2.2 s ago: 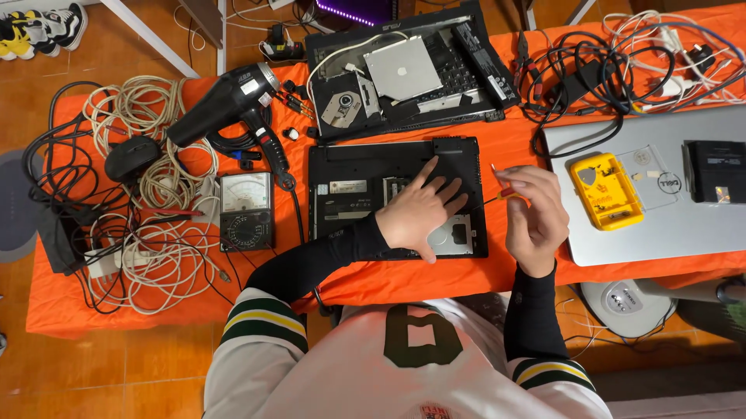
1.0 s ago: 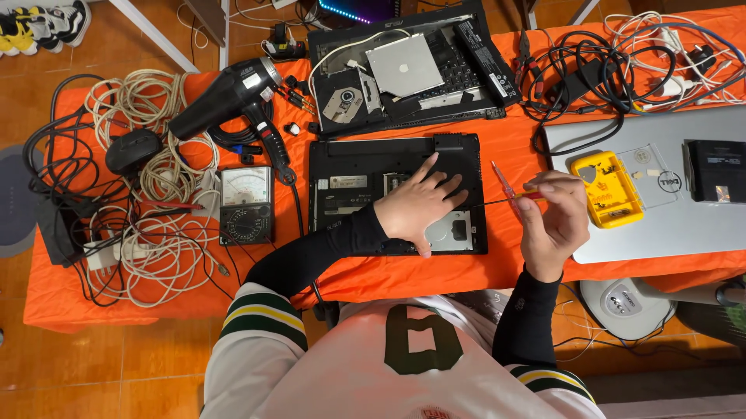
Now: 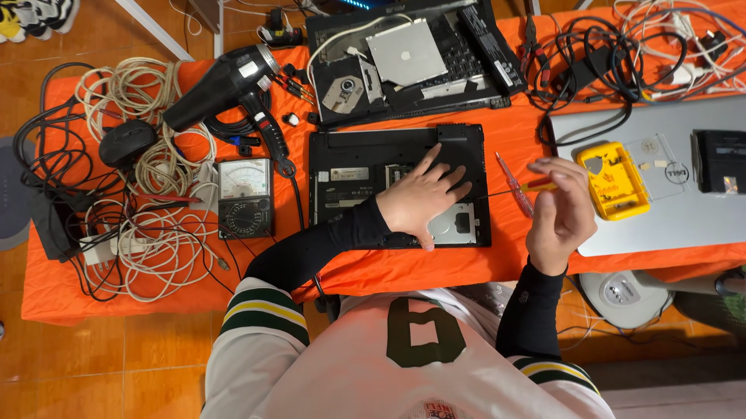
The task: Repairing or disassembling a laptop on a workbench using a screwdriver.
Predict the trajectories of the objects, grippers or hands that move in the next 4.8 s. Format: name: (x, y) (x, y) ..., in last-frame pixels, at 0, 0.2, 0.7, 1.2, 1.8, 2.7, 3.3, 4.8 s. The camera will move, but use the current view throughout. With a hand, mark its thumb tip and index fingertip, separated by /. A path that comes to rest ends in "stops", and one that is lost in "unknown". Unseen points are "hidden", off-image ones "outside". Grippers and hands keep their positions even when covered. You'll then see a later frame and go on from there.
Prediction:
yellow and red handled screwdriver: (529, 189) (530, 180) (513, 187) (502, 184) (494, 184) (496, 187) (495, 182) (501, 191)
right hand: (539, 188)/(551, 172) (529, 182)/(549, 171) (505, 186)/(523, 176) (501, 185)/(512, 172) (489, 182)/(501, 173) (479, 186)/(496, 177) (492, 183)/(500, 169) (489, 193)/(509, 182)

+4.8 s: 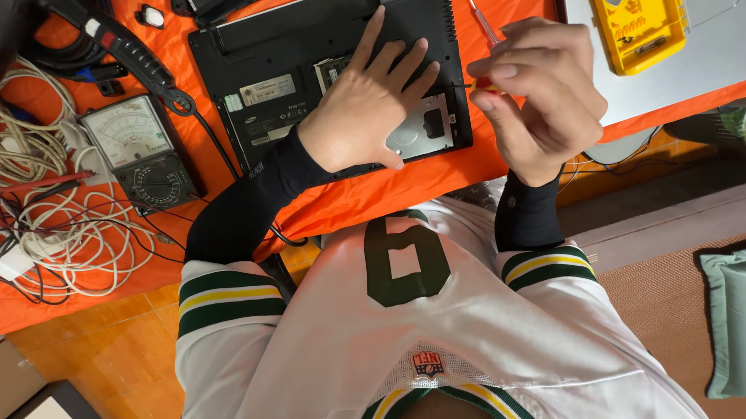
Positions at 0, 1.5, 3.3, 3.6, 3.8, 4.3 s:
yellow and red handled screwdriver: (485, 84) (485, 65) hidden (693, 55) (678, 61) (714, 76)
left hand: (393, 163)/(431, 63) (385, 155)/(425, 55) (403, 172)/(417, 82) (399, 207)/(376, 169) (363, 201)/(332, 185) (342, 201)/(323, 198)
right hand: (465, 89)/(497, 66) (483, 93)/(504, 69) unknown

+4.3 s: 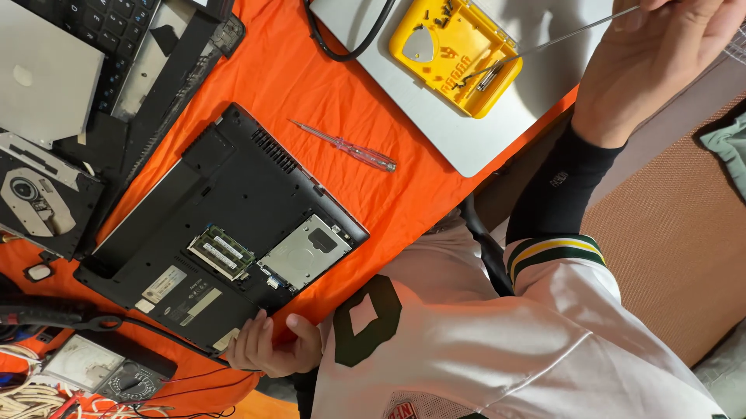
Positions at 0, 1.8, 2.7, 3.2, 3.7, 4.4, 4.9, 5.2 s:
yellow and red handled screwdriver: (612, 17) (641, 21) (629, 20) (630, 12) (630, 4) (532, 79) (499, 152) (473, 200)
left hand: (287, 315)/(269, 320) (288, 313)/(276, 313) (288, 313)/(276, 313) (289, 310)/(277, 309) (293, 300)/(279, 300) (394, 256)/(391, 242) (386, 249)/(386, 234) (389, 249)/(386, 233)
right hand: outside/(686, 14) outside outside unknown

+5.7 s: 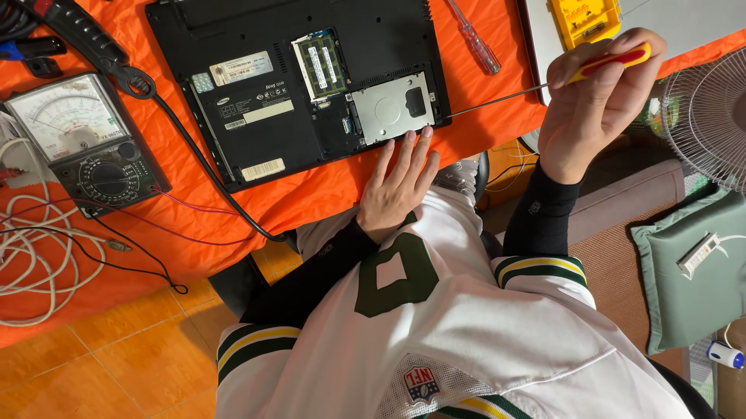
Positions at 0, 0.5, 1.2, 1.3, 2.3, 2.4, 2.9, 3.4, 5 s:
yellow and red handled screwdriver: (557, 83) (554, 83) (528, 120) (532, 120) (558, 120) (555, 116) (547, 123) (551, 117) (548, 124)
right hand: (613, 65)/(610, 59) (607, 65)/(605, 60) (524, 132)/(554, 90) (536, 125)/(562, 87) (569, 119)/(587, 93) (569, 114)/(592, 86) (544, 123)/(580, 104) (558, 116)/(584, 95) (558, 125)/(582, 101)

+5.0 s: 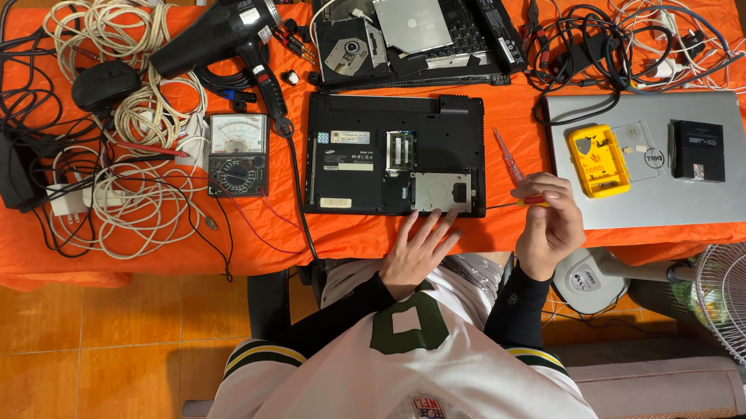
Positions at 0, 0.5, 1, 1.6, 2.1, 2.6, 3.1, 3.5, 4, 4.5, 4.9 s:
right hand: (532, 204)/(546, 189) (533, 203)/(548, 189) (537, 206)/(550, 190) (534, 201)/(545, 189) (531, 203)/(544, 189) (527, 202)/(542, 190) (529, 202)/(544, 189) (530, 204)/(543, 192) (530, 207)/(545, 192) (516, 207)/(544, 201) (523, 208)/(541, 195)

